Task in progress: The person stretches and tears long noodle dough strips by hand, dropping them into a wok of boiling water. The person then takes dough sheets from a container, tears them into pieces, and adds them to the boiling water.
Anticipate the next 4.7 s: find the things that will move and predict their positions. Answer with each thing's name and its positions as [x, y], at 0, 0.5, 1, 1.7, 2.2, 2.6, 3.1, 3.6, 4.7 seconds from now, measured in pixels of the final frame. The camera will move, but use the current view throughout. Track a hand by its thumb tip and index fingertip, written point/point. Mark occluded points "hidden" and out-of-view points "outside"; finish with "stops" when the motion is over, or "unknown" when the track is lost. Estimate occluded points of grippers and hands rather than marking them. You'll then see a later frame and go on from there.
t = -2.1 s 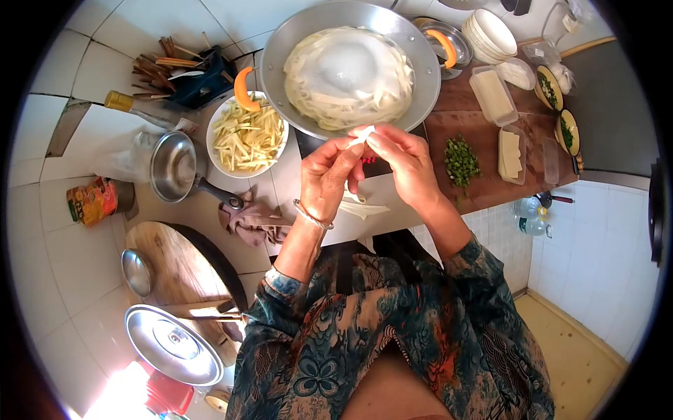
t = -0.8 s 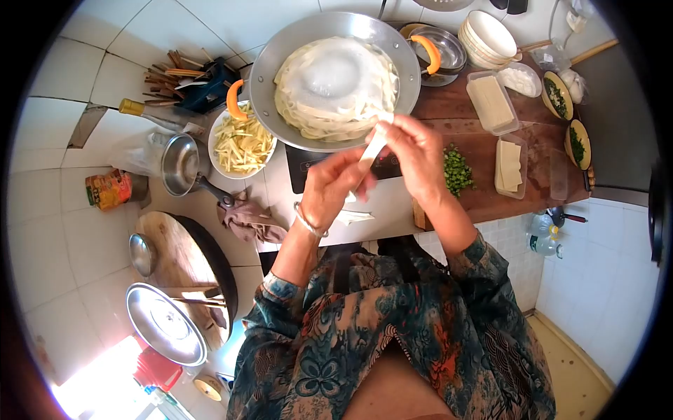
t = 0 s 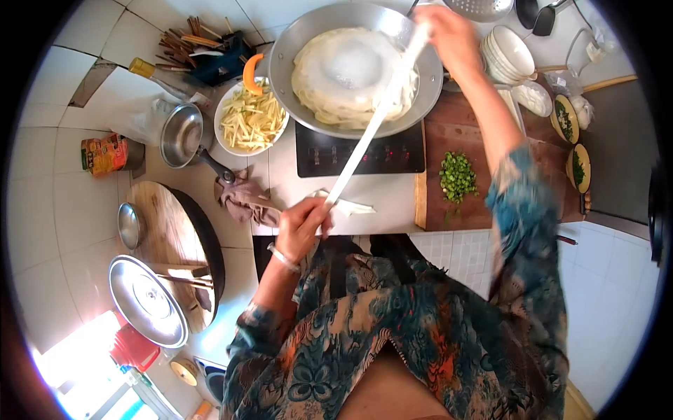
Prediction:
long white dough strip: [368, 134] [356, 169] [337, 158] [343, 199] [326, 173] [348, 198] [348, 190] [335, 171] [351, 168]
left hand: [328, 205]/[335, 204] [354, 189]/[364, 185] [313, 228]/[320, 225] [318, 267]/[328, 266] [316, 201]/[330, 200] [344, 211]/[352, 199] [322, 238]/[327, 239] [332, 202]/[344, 197] [333, 211]/[343, 207]
right hand: [435, 22]/[429, 18] [359, 135]/[346, 140] [389, 34]/[382, 36] [357, 117]/[348, 125] [362, 122]/[370, 119] [348, 183]/[344, 185] [384, 110]/[372, 105] [371, 81]/[374, 88] [371, 102]/[360, 106]

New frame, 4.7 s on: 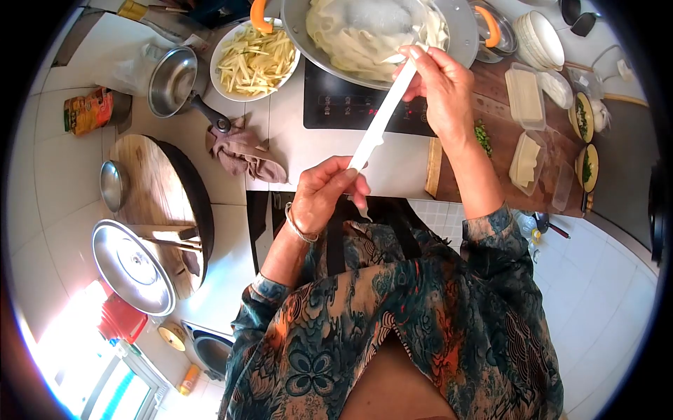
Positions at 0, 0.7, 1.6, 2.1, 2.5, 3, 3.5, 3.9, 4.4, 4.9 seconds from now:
long white dough strip: hidden hidden hidden hidden [558, 192] [560, 202] [548, 202] [539, 204] [536, 184] [516, 167]
flat pale dough sheet: [526, 161] [526, 161] [536, 159] [544, 188] [552, 176] [524, 160] stops
left hand: [353, 169]/[364, 165] [383, 29]/[389, 8] [532, 178]/[527, 171] [553, 191]/[552, 190] [560, 186]/[558, 183] [564, 200]/[557, 182] [545, 204]/[541, 203] [487, 209]/[481, 210] [532, 197]/[527, 183] [506, 187]/[507, 189]
right hand: [416, 50]/[399, 53] [478, 53]/[468, 71] [545, 168]/[548, 167] [557, 189]/[546, 179] [564, 186]/[559, 186] [566, 201]/[561, 198] [562, 192]/[558, 186] [582, 195]/[577, 188] [545, 182]/[545, 175] [536, 138]/[533, 128]

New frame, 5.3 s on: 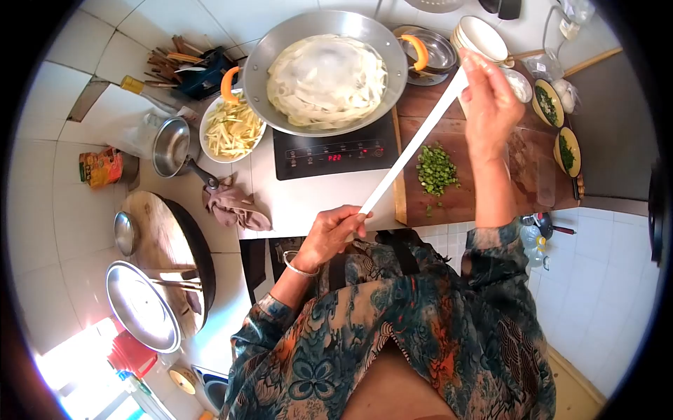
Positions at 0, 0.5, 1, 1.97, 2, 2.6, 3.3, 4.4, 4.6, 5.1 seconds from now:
long white dough strip: [412, 146] [319, 215] [280, 179] [285, 91] [284, 90] [294, 132] [318, 175] [307, 181] [287, 190] [308, 188]
left hand: [362, 215]/[370, 217] [307, 235]/[316, 236] [280, 174]/[295, 173] [278, 96]/[294, 92] [275, 104]/[291, 101] [270, 220]/[272, 233] [316, 206]/[327, 198] [257, 260]/[261, 257] [259, 252]/[265, 244] [285, 250]/[290, 240]
right hand: [466, 61]/[465, 49] outside [316, 67]/[314, 70] [287, 46]/[267, 60] [287, 42]/[270, 55] [331, 20]/[324, 27] [318, 159]/[310, 163] [420, 43]/[416, 34] [361, 124]/[351, 125] [296, 196]/[288, 199]

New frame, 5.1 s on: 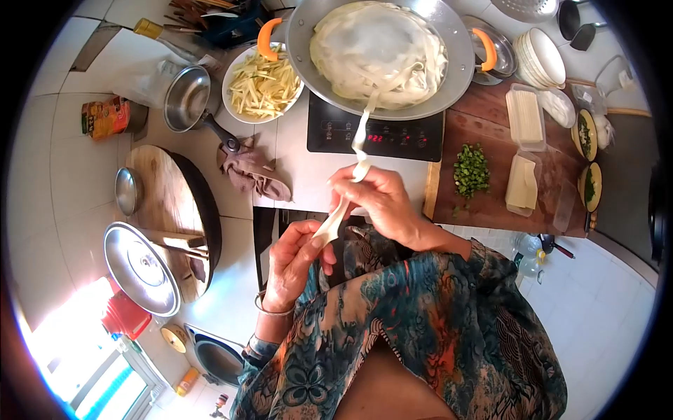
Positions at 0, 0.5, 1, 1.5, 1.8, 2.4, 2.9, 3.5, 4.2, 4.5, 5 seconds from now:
long white dough strip: [355, 176] [362, 189] [366, 184] [371, 176] [373, 174] [375, 171] [379, 140] [369, 133] [378, 129] [378, 130] [379, 137]
left hand: [318, 240]/[324, 229] [323, 239]/[330, 233] [320, 236]/[328, 224] [315, 232]/[327, 222] [314, 238]/[324, 226] [332, 192]/[333, 184] [368, 171]/[380, 164] [361, 156]/[380, 157] [350, 162]/[363, 145] [359, 165]/[358, 144] [361, 182]/[349, 139]
right hand: [344, 184]/[331, 186] [381, 143]/[371, 135] [398, 127]/[389, 119] [409, 117]/[399, 111] [413, 114]/[403, 107] [377, 134]/[360, 128] [382, 108]/[374, 104] [399, 121]/[374, 129] [390, 129]/[382, 120] [390, 134]/[383, 124] [390, 140]/[383, 131]

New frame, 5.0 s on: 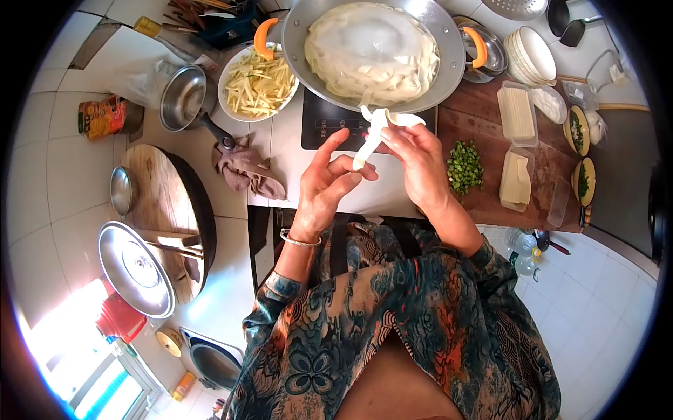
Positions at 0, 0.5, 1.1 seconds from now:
long white dough strip: [375, 129] [369, 138] [361, 145]
left hand: [359, 173]/[346, 132] [356, 174]/[345, 142] [357, 153]/[362, 152]
right hand: [386, 132]/[379, 123] [365, 165]/[369, 126] [374, 161]/[363, 150]

